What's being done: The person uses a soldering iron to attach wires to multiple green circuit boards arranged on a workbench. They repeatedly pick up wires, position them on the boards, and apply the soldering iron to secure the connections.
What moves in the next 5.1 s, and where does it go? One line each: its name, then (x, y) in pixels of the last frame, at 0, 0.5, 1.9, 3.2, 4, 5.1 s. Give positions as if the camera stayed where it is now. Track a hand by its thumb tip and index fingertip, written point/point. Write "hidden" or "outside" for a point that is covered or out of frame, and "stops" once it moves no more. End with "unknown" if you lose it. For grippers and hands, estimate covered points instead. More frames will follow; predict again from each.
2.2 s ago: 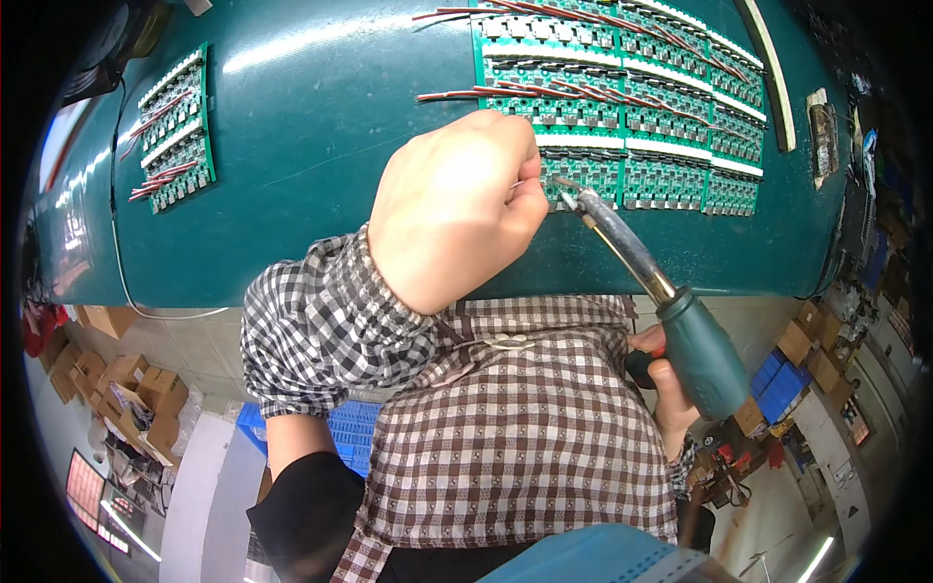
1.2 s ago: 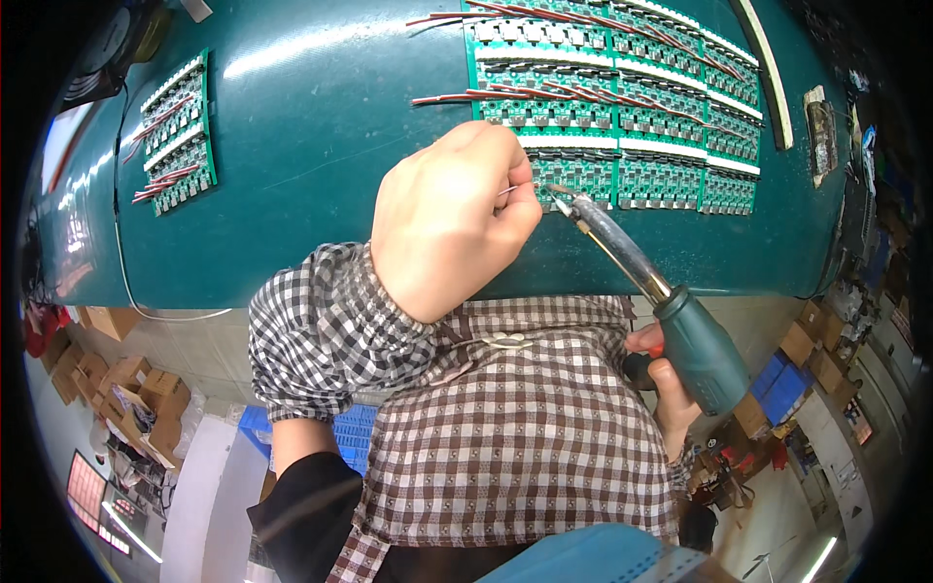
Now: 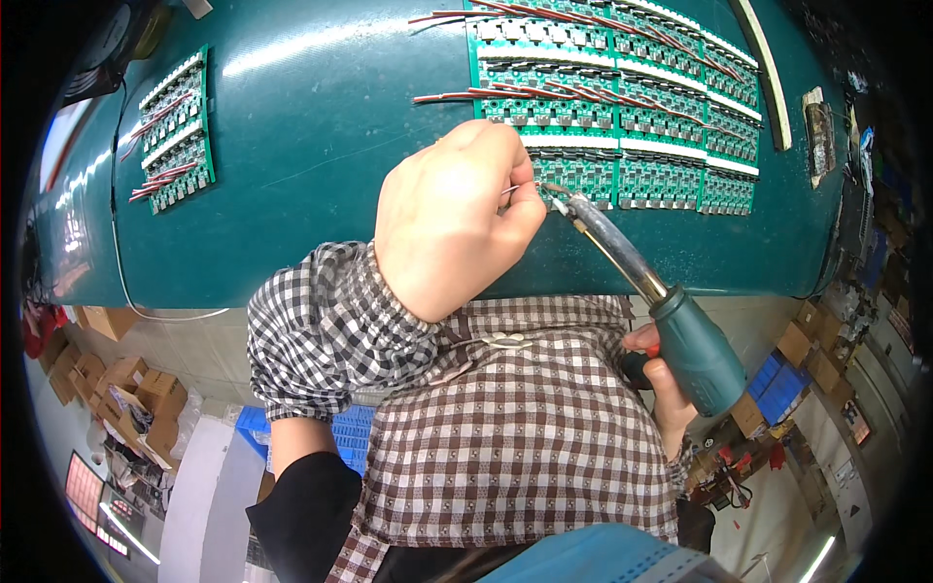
green soldering gun: (666, 303) (665, 302) (713, 309) (684, 294) stops
right hand: (629, 365)/(656, 315) (629, 364)/(652, 318) (706, 377)/(685, 313) (682, 357)/(668, 305) (668, 356)/(662, 303) (671, 356)/(665, 301)

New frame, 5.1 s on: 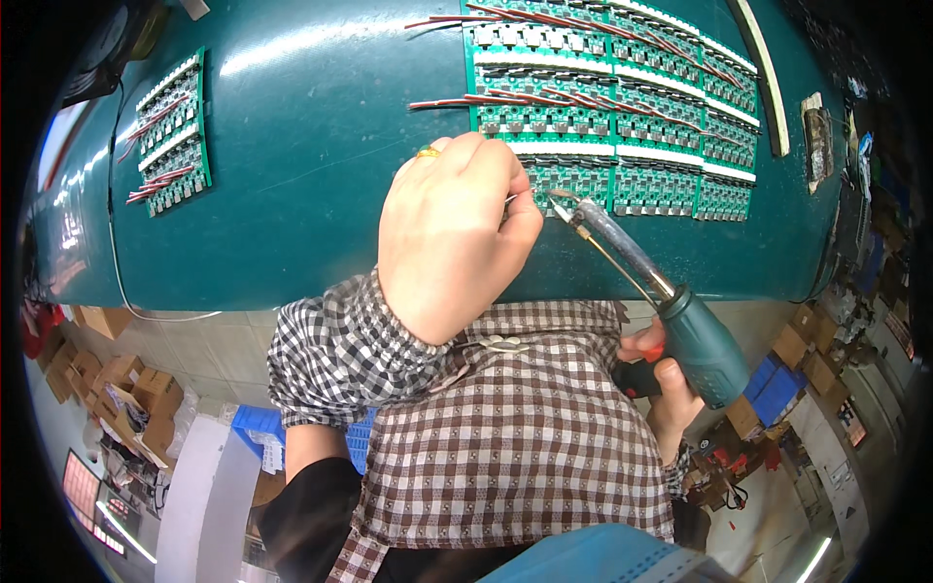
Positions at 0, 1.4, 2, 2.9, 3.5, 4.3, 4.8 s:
green soldering gun: (674, 303) (669, 302) (674, 305) (673, 306) (708, 300) (733, 290) (752, 269)
left hand: (509, 190)/(506, 187) (511, 191)/(510, 189) (512, 190)/(510, 187) (513, 192)/(512, 190) (508, 194)/(509, 190) (509, 248)/(517, 224) outside
right hand: (666, 362)/(661, 307) (656, 365)/(655, 309) (659, 365)/(659, 311) (657, 368)/(651, 319) (693, 366)/(675, 319) (726, 349)/(705, 289) (753, 329)/(726, 279)

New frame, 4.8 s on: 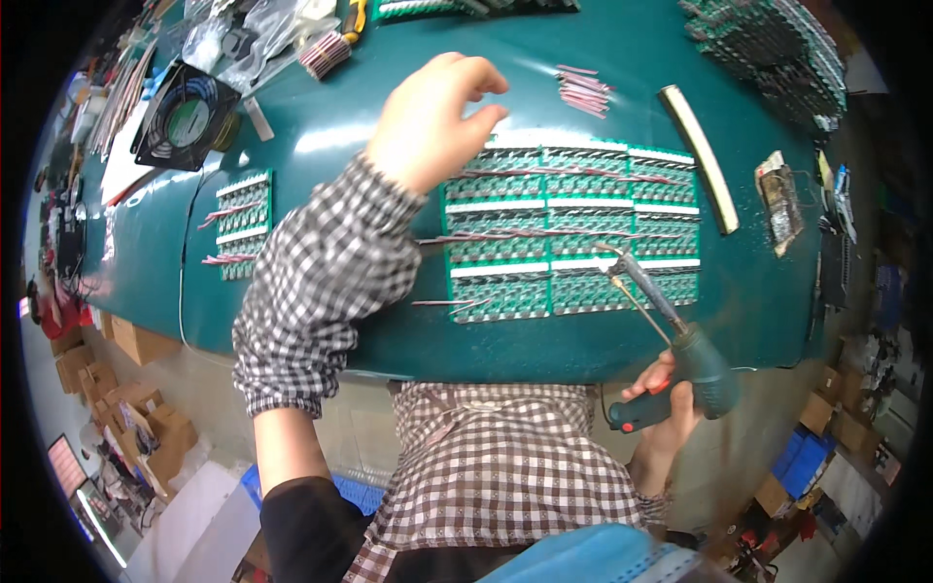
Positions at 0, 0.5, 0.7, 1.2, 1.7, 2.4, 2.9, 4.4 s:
green soldering gun: (685, 337) (737, 333) (767, 320) (757, 329) (764, 331) (746, 341) (738, 335) (721, 365)
short red and white wire: hidden hidden hidden hidden hidden (581, 246) (517, 311) (498, 295)
left hand: (496, 110)/(495, 86) (560, 76)/(566, 70) (527, 67)/(535, 57) (505, 54)/(509, 44) (486, 18)/(485, 13) (564, 269)/(566, 246) (563, 310)/(558, 288) (506, 295)/(503, 287)
right hand: (684, 385)/(667, 348) (726, 370)/(706, 359) (763, 364)/(747, 343) (750, 375)/(733, 349) (750, 382)/(732, 364) (742, 399)/(718, 349) (730, 404)/(708, 343) (704, 424)/(698, 358)

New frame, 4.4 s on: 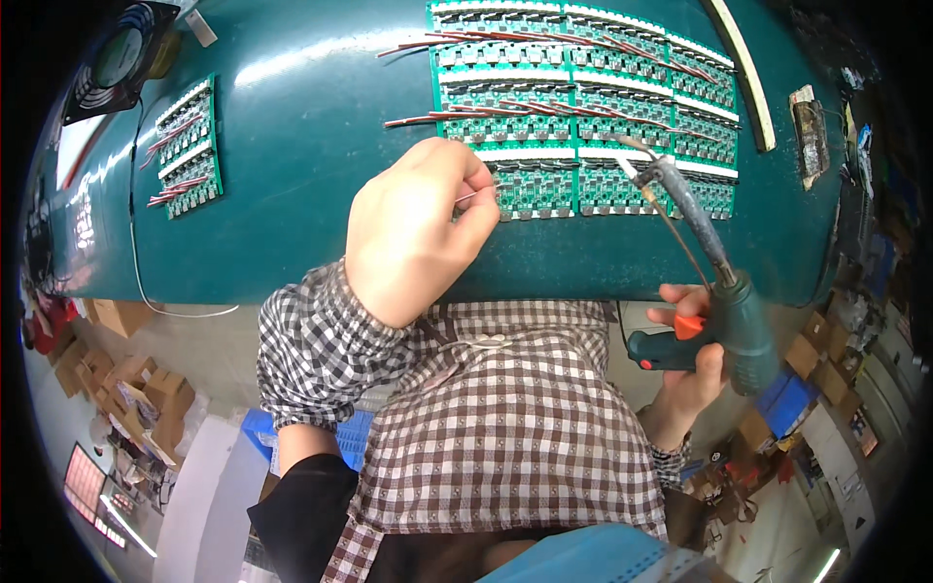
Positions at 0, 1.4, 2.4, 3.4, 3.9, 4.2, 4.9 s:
green soldering gun: (730, 289) (678, 304) (651, 298) (651, 300) (649, 303) (670, 303) (868, 325)
short red and white wire: (471, 195) (499, 194) (505, 192) (503, 192) (504, 193) (506, 193) hidden
left hand: (480, 195)/(476, 185) (497, 192)/(491, 188) (498, 189)/(492, 185) (499, 190)/(494, 189) (497, 191)/(492, 190) (503, 192)/(498, 188) (462, 198)/(456, 194)
right hand: (714, 354)/(702, 278) (663, 361)/(658, 309) (631, 354)/(630, 329) (631, 352)/(630, 327) (630, 354)/(631, 327) (651, 360)/(653, 314) (855, 309)/(855, 305)

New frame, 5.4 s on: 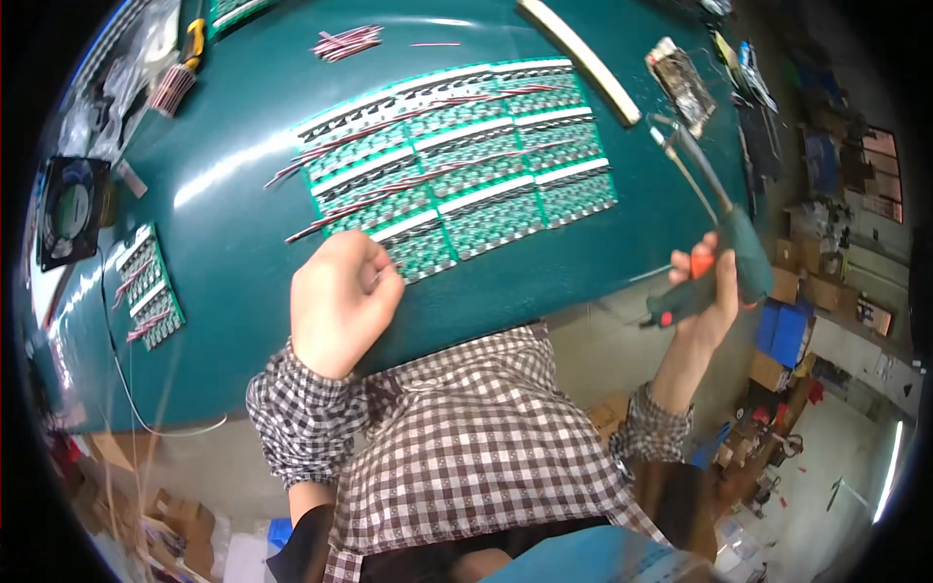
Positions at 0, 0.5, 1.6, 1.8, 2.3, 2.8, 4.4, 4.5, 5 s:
green soldering gun: (732, 223) (653, 250) (564, 316) (564, 316) (570, 319) (576, 311) (565, 315) stops
right hand: (728, 251)/(711, 234) (677, 284)/(635, 279) (543, 372)/(563, 331) (542, 372)/(562, 331) (545, 378)/(560, 337) (557, 369)/(574, 315) (544, 374)/(565, 326) (543, 375)/(564, 329) (543, 375)/(559, 336)

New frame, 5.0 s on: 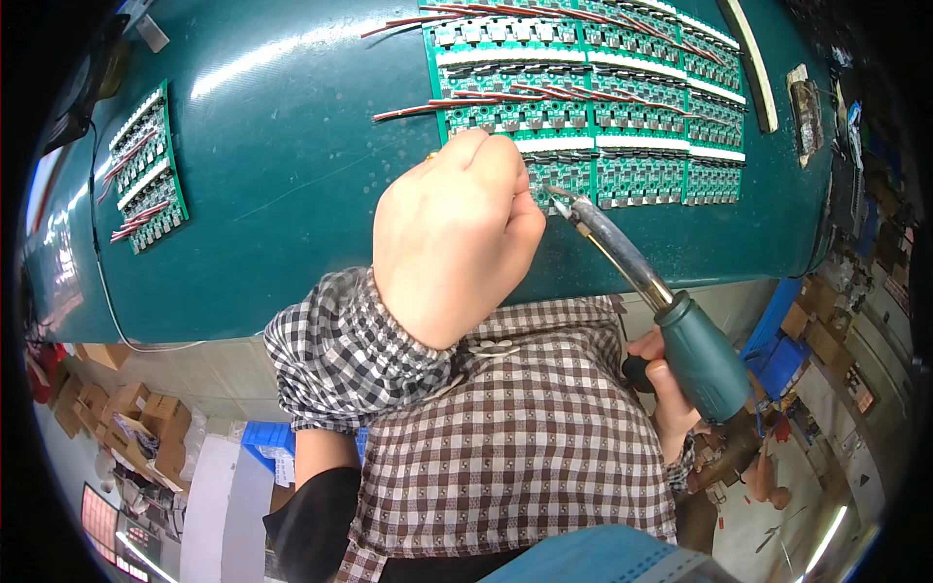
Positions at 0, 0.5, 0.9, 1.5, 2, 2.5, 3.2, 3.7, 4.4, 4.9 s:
right hand: (631, 367)/(656, 327) (629, 365)/(651, 329) (628, 367)/(656, 329) (641, 362)/(670, 309) (640, 364)/(670, 311) (632, 365)/(661, 315) (628, 365)/(656, 320) (627, 363)/(655, 320) (622, 362)/(646, 328) (622, 363)/(642, 335)

